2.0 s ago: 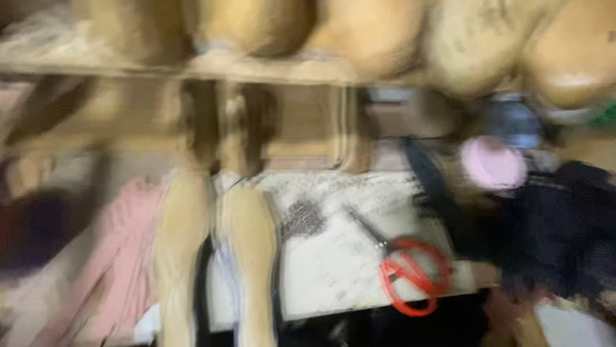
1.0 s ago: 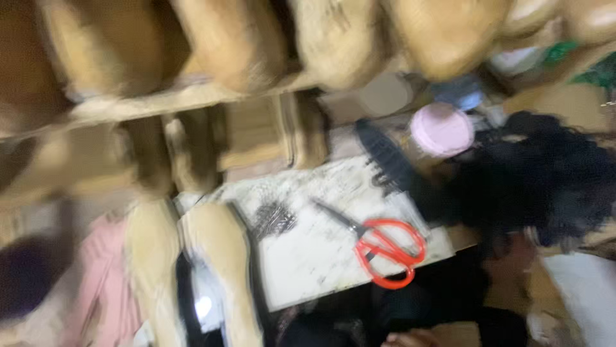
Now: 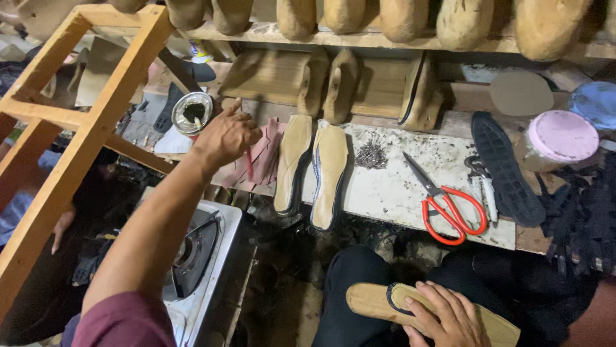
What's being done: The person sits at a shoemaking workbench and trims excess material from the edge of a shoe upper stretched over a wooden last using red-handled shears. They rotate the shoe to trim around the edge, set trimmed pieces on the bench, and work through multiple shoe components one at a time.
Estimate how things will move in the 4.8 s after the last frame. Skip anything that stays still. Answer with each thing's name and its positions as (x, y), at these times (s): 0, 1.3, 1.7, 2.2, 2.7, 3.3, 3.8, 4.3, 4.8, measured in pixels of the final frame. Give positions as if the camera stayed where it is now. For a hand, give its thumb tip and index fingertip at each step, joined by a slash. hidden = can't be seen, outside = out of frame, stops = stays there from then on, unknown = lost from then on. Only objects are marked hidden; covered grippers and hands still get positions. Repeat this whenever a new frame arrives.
wooden shoe last: (404, 308) (412, 309) (414, 309) (413, 312) (401, 313) (385, 322) (412, 302) (419, 316) (417, 316)
tan insole with black edging: (452, 310) (417, 309) (418, 309) (416, 312) (403, 331) outside (416, 316) (424, 311) (423, 310)
left hand: (256, 133)/(263, 134) (363, 322)/(357, 278) (365, 323)/(357, 276) (349, 315)/(346, 275) (347, 325)/(345, 304) (329, 340)/(327, 315) (366, 298)/(363, 284) (375, 294)/(372, 280) (376, 292)/(374, 278)
right hand: (410, 327)/(410, 298) (384, 319)/(377, 295) (383, 320)/(377, 298) (384, 323)/(379, 299) outside/(473, 310) outside/(456, 338) (469, 303)/(477, 280) (384, 173)/(385, 167) (369, 164)/(377, 165)

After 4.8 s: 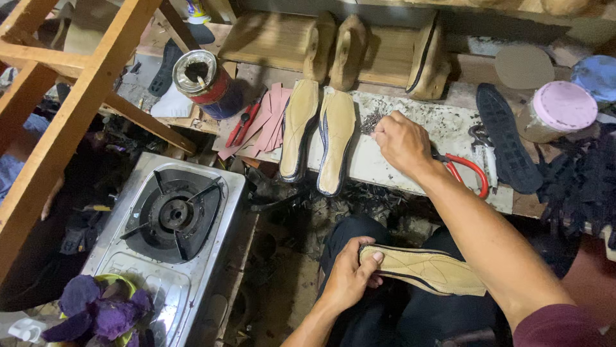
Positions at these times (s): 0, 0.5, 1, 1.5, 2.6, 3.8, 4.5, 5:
hammer with white-wrapped handle: (460, 340) (460, 340) (460, 340) (460, 340) outside (405, 293) outside outside
wooden shoe last: (416, 276) (419, 274) (446, 273) (447, 271) (417, 279) (430, 277) (446, 296) (423, 316)
tan insole with black edging: (422, 270) (422, 268) (451, 269) (452, 266) (420, 269) (430, 269) (451, 316) (419, 331)
left hand: (378, 254)/(374, 243) (378, 253)/(374, 241) (376, 249)/(372, 239) (375, 253)/(371, 239) (376, 253)/(369, 239) (371, 255)/(368, 237) (386, 318)/(381, 297) (421, 332)/(422, 294)
right hand: (373, 133)/(381, 135) (379, 163)/(379, 161) (372, 250)/(364, 240) (367, 248)/(360, 235) outside (407, 313)/(408, 287) (480, 332)/(494, 303) (412, 345)/(435, 297)

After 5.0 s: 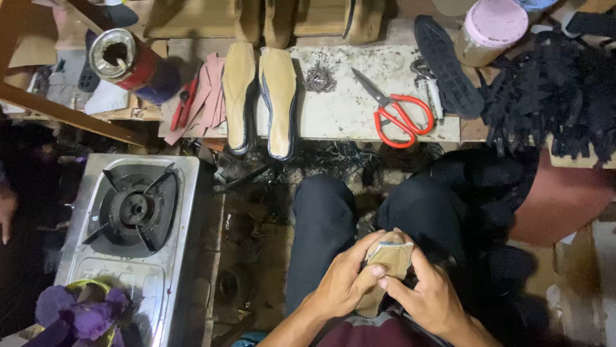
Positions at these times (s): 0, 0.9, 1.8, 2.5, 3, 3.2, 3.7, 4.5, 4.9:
hammer with white-wrapped handle: (420, 287) (420, 287) (420, 287) (420, 287) (420, 287) (420, 287) (420, 287) (476, 299) (454, 267)
wooden shoe last: (387, 251) (361, 255) (359, 234) (390, 257) (389, 266) (388, 265) (387, 264) (387, 270) (384, 266)
tan insole with black edging: (385, 265) (357, 254) (356, 235) (387, 257) (385, 263) stops
left hand: (382, 264)/(382, 230) (350, 222)/(355, 215) (346, 209)/(352, 205) (404, 224)/(400, 213) (400, 240)/(400, 226) (402, 240)/(401, 224) (398, 236)/(404, 230) (395, 244)/(396, 241) (397, 251)/(393, 235)
right hand: (382, 279)/(399, 232) (373, 183)/(374, 170) (321, 75)/(323, 74) (427, 224)/(423, 218) (410, 237)/(409, 233) (408, 236)/(409, 232) (401, 234)/(404, 231) (436, 314)/(445, 299) (442, 298)/(448, 276)

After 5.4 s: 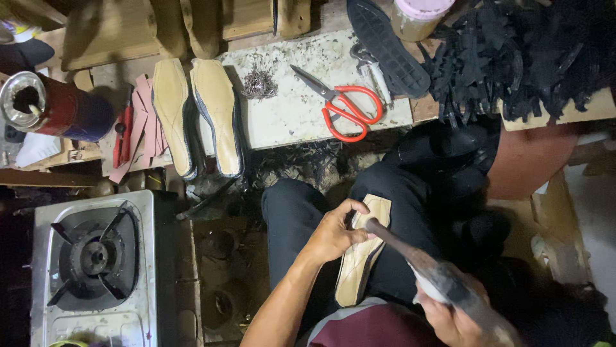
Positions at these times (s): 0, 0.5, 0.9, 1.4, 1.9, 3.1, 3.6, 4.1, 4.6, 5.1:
red-handled shears: (338, 102) (338, 102) (338, 102) (333, 90) (356, 142) (354, 255) (361, 248) (363, 210) (370, 217) (359, 247)
hammer with white-wrapped handle: (430, 275) (405, 262) (416, 272) stops
wooden shoe last: (363, 253) (364, 252) (375, 222) (324, 255) (303, 253) (318, 277) (328, 276) (351, 267) (269, 230) (249, 243)
tan insole with black edging: (360, 252) (361, 251) (377, 215) (315, 201) (273, 203) (290, 224) (302, 225) (347, 213) (333, 215) (319, 217)
left hand: (374, 234)/(365, 215) (373, 234)/(367, 212) (389, 247)/(369, 203) (322, 227)/(325, 218) (279, 219)/(283, 207) (294, 246)/(303, 227) (311, 245)/(319, 228) (341, 231)/(348, 203) (328, 237)/(320, 212) (306, 246)/(295, 219)
right hand: (421, 293)/(425, 284) (414, 276)/(404, 251) (432, 297)/(421, 272) (356, 120)/(350, 98) (357, 174)/(358, 150) (363, 266)/(365, 251) (370, 258)/(382, 250) (355, 229)/(360, 215) (350, 234)/(355, 230) (366, 267)/(368, 242)

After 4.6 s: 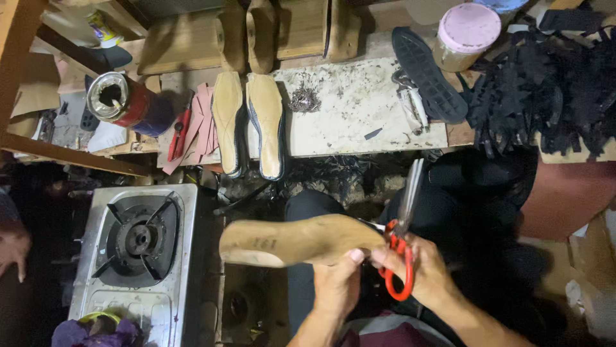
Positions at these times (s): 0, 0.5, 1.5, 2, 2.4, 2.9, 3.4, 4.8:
red-handled shears: (401, 241) (388, 270) (400, 272) (381, 274) (386, 141) (387, 109) stops
wooden shoe last: (300, 241) (279, 251) (268, 248) (269, 251) (280, 261) (341, 265) (390, 217) (307, 16)
tan insole with black edging: (363, 235) (349, 235) hidden hidden hidden (332, 269) (378, 218) (289, 15)
left hand: (358, 256)/(351, 230) (335, 261)/(325, 234) (315, 262)/(309, 232) (319, 265)/(314, 238) (330, 249)/(318, 228) (328, 242)/(324, 226) (367, 272)/(346, 227) (309, 28)/(282, 18)
right hand: (378, 256)/(383, 253) (392, 292)/(395, 267) (392, 292)/(402, 274) (382, 286)/(394, 278) (385, 150)/(407, 148) (349, 206)/(344, 189) (369, 218)/(385, 174) (404, 239)/(403, 230)

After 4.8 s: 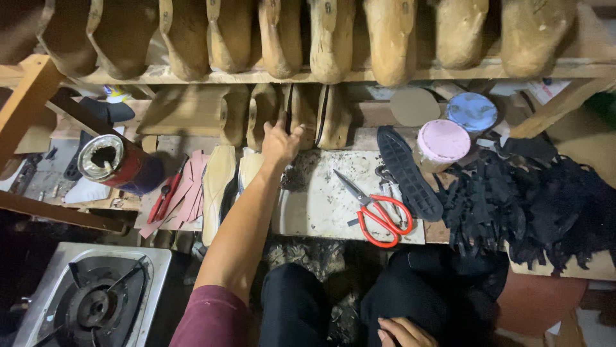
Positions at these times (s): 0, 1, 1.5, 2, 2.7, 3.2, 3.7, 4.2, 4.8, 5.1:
wooden shoe last: (263, 114) (250, 110) (287, 228) (342, 315) (342, 310) (345, 309) (329, 306) (348, 312) stops
tan insole with black edging: (218, 188) (218, 188) (218, 188) (218, 188) (218, 188) (207, 183) (358, 321) (381, 295) (347, 307) (347, 308)
left hand: (306, 120)/(282, 107) (248, 104)/(239, 115) (252, 247)/(260, 239) (312, 314)/(310, 304) (222, 237)/(201, 222) (206, 216)/(189, 208) outside/(305, 319) (321, 341)/(317, 295) (307, 323)/(302, 281) (308, 325)/(303, 281)
right hand: (381, 327)/(381, 318) (381, 328)/(381, 319) (390, 314)/(391, 301) (389, 294)/(387, 285) (390, 289)/(387, 285) (392, 289)/(389, 285) outside/(351, 326) (390, 316)/(381, 290) (336, 316)/(334, 298) (335, 319)/(333, 302)

